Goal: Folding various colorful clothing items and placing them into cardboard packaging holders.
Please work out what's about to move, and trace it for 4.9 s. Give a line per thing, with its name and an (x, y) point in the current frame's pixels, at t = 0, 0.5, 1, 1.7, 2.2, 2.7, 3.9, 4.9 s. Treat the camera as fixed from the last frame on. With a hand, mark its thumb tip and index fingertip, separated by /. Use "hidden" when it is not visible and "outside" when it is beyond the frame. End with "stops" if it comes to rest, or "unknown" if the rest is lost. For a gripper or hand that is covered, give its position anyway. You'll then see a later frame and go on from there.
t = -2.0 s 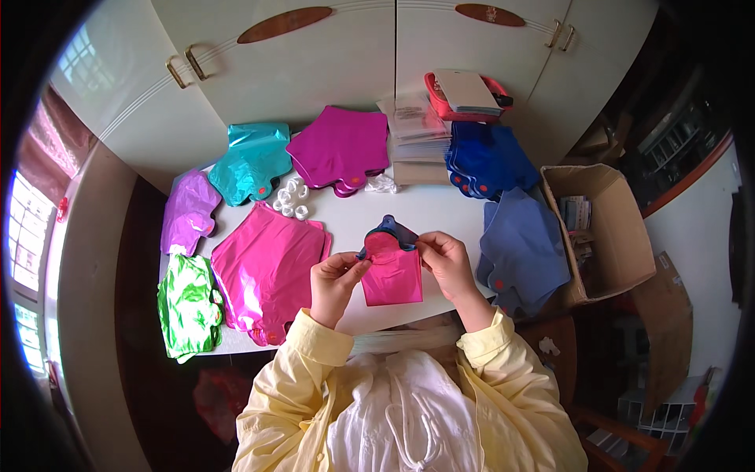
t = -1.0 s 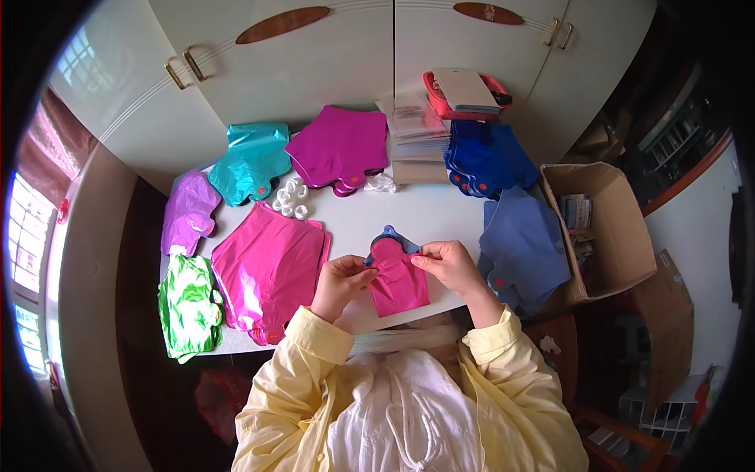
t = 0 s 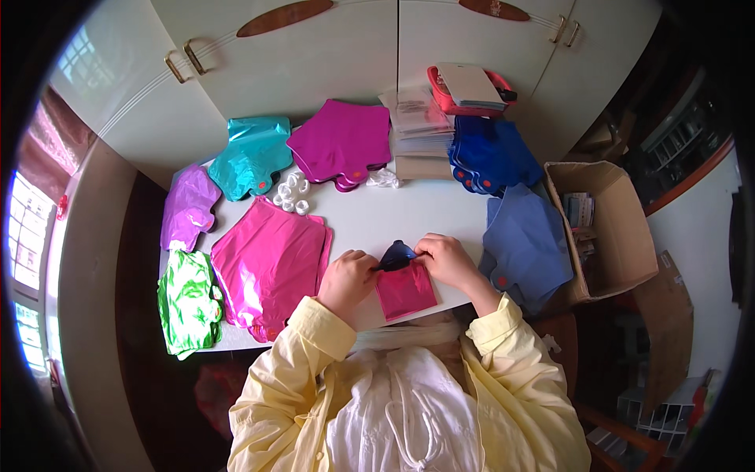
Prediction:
left hand: (381, 275)/(375, 270) (400, 267)/(391, 259) (395, 270)/(391, 261) (377, 286)/(389, 274) (378, 287)/(382, 282) (379, 292)/(381, 286) (400, 306)/(396, 272) (393, 300)/(404, 274)
right hand: (419, 257)/(418, 253) (415, 262)/(414, 254) (413, 265)/(406, 258) (417, 269)/(411, 268) (415, 265)/(410, 263) (410, 277)/(407, 267) (411, 285)/(407, 270) (428, 269)/(416, 253)

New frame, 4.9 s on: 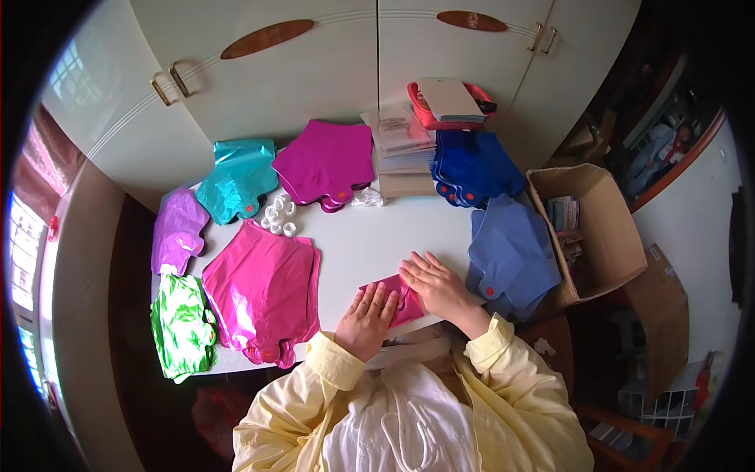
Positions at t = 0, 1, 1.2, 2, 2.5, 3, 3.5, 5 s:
folded pink foil balloon: (398, 300) (381, 308) (382, 303) (395, 317) (410, 299) (376, 294) (385, 293) (376, 299)
cardboard backing card with blue flap: (407, 184) (407, 184) (407, 184) (406, 200) (382, 286) (390, 286) (398, 284) (373, 293)
left hand: (383, 317)/(393, 291) (366, 317)/(365, 286) (373, 262)/(375, 244) (396, 231)/(396, 227) (343, 337)/(343, 325) (363, 345)/(352, 316) (381, 350)/(371, 313) (399, 364)/(388, 316)
right hand: (416, 283)/(403, 269) (384, 312)/(380, 283) (383, 316)/(380, 284) (404, 329)/(396, 301) (414, 304)/(411, 290) (376, 293)/(383, 266) (384, 295)/(388, 259) (346, 274)/(339, 259)

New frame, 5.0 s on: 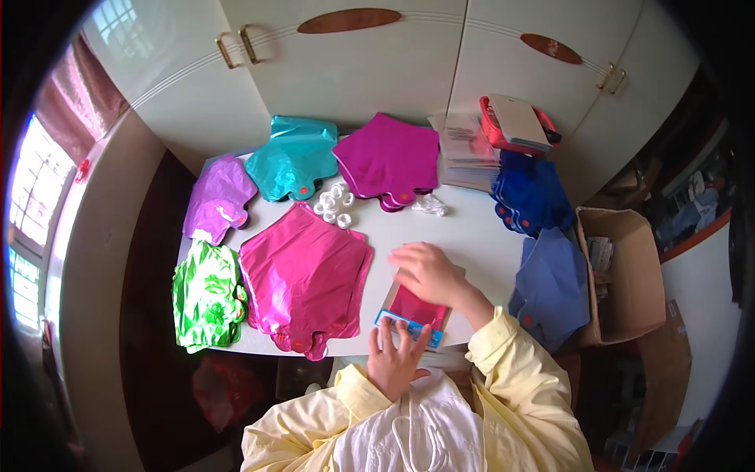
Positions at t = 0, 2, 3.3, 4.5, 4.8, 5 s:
folded pink foil balloon: (419, 307) (417, 306) (420, 305) (410, 295) (398, 291) (402, 303)
cardboard backing card with blue flap: (419, 301) hidden (420, 293) (410, 285) (402, 277) (409, 292)
clear plastic packaging bag: hidden hidden (462, 149) (472, 234) (475, 241) (475, 244)
right hand: (395, 277)/(390, 261) (420, 294)/(419, 292) (453, 179)/(451, 173) (460, 271)/(467, 263) (466, 273)/(466, 268) (463, 275)/(463, 271)

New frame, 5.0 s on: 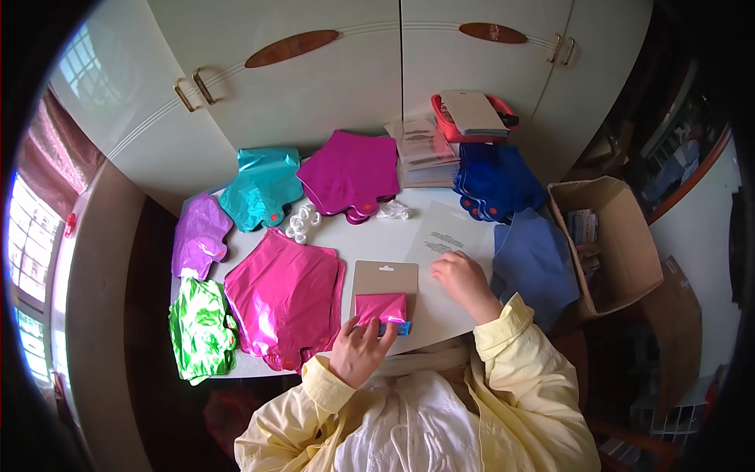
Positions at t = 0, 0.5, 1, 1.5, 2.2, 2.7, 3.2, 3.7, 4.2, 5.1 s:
folded pink foil balloon: (380, 309) (381, 310) (381, 312) (398, 320) (401, 299) (406, 296) (409, 289) (409, 288) (405, 295) (404, 297)
cardboard backing card with blue flap: (383, 297) (383, 299) (383, 299) (397, 307) (408, 288) (412, 284) (410, 278) stops
clear plastic packaging bag: (445, 241) (446, 243) (448, 247) (437, 244) (422, 254) (416, 262) (412, 260) (407, 258) (405, 259) (406, 265)
left hand: (377, 338)/(388, 324) (377, 339)/(389, 325) (377, 340)/(389, 327) (388, 348)/(401, 338) (398, 324)/(413, 315) (398, 328)/(410, 310) (402, 330)/(418, 306) (399, 327)/(415, 306) (377, 319)/(383, 319) (370, 315)/(379, 320)
right hand: (438, 273)/(438, 269) (440, 281)/(439, 274) (439, 280)/(438, 277) (424, 275)/(423, 271) (415, 288)/(412, 285) (448, 300)/(439, 286) (431, 316)/(420, 307) (433, 313)/(420, 311) (431, 318)/(420, 314) (428, 318)/(423, 318)

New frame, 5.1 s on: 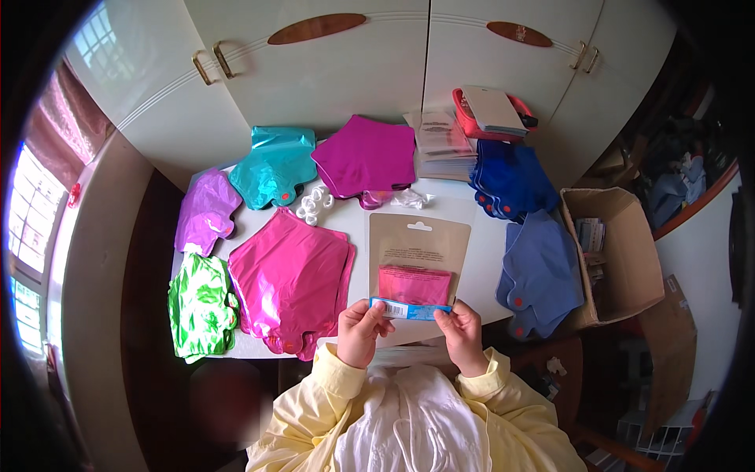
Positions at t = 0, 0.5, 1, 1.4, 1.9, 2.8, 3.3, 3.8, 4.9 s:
folded pink foil balloon: (414, 287) (408, 287) (403, 282) (407, 282) (404, 278) (375, 329) (374, 332) (377, 337) (383, 320)
cardboard backing card with blue flap: (418, 267) (409, 267) (403, 265) (408, 264) (406, 262) (389, 316) (391, 322) (395, 327) (395, 306)
clear plastic packaging bag: (419, 255) (410, 255) (405, 254) (410, 256) (406, 259) (391, 315) (393, 322) (393, 327) (394, 306)
left hand: (378, 303)/(386, 308) (389, 307)/(385, 305) (386, 306)/(381, 306) (382, 311)/(387, 304) (384, 311)/(385, 306) (346, 340)/(349, 329) (344, 340)/(346, 331) (349, 337)/(349, 333) (353, 331)/(346, 333)
right hand: (437, 310)/(431, 310) (432, 308)/(431, 314) (428, 310)/(423, 313) (430, 310)/(424, 306) (426, 311)/(421, 310) (445, 303)/(437, 305) (448, 320)/(443, 320) (457, 331)/(439, 331) (444, 293)/(441, 292)

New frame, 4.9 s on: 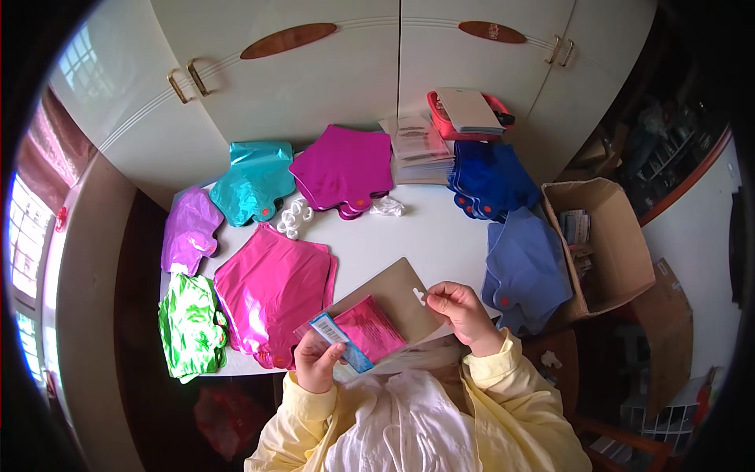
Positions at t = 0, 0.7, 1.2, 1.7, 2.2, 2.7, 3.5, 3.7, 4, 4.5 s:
folded pink foil balloon: (368, 330) (389, 301) (388, 303) (385, 300) (379, 288) (387, 285) stops
cardboard backing card with blue flap: (379, 315) (392, 292) (392, 296) (390, 291) (382, 277) stops
clear plastic packaging bag: (379, 315) (392, 292) (392, 296) (390, 291) (382, 277) stops
thin translucent straw: hidden hidden hidden hidden hidden hidden hidden (404, 207) (411, 298) (409, 331)
left hand: (340, 343)/(334, 344) (366, 338)/(372, 321) (362, 333)/(372, 324) (367, 332)/(380, 320) (387, 324)/(393, 308) (386, 322)/(389, 309) (385, 317)/(388, 306) (384, 318)/(387, 307) (381, 320)/(387, 308) (377, 321)/(381, 314)
right hand: (427, 299)/(424, 298) (425, 276)/(425, 259) (425, 311)/(415, 304) (423, 302)/(408, 293) (394, 292)/(388, 265) (417, 186)/(417, 179) (421, 181)/(418, 178) (418, 214)/(411, 206) (430, 331)/(420, 326) (424, 367)/(417, 361)

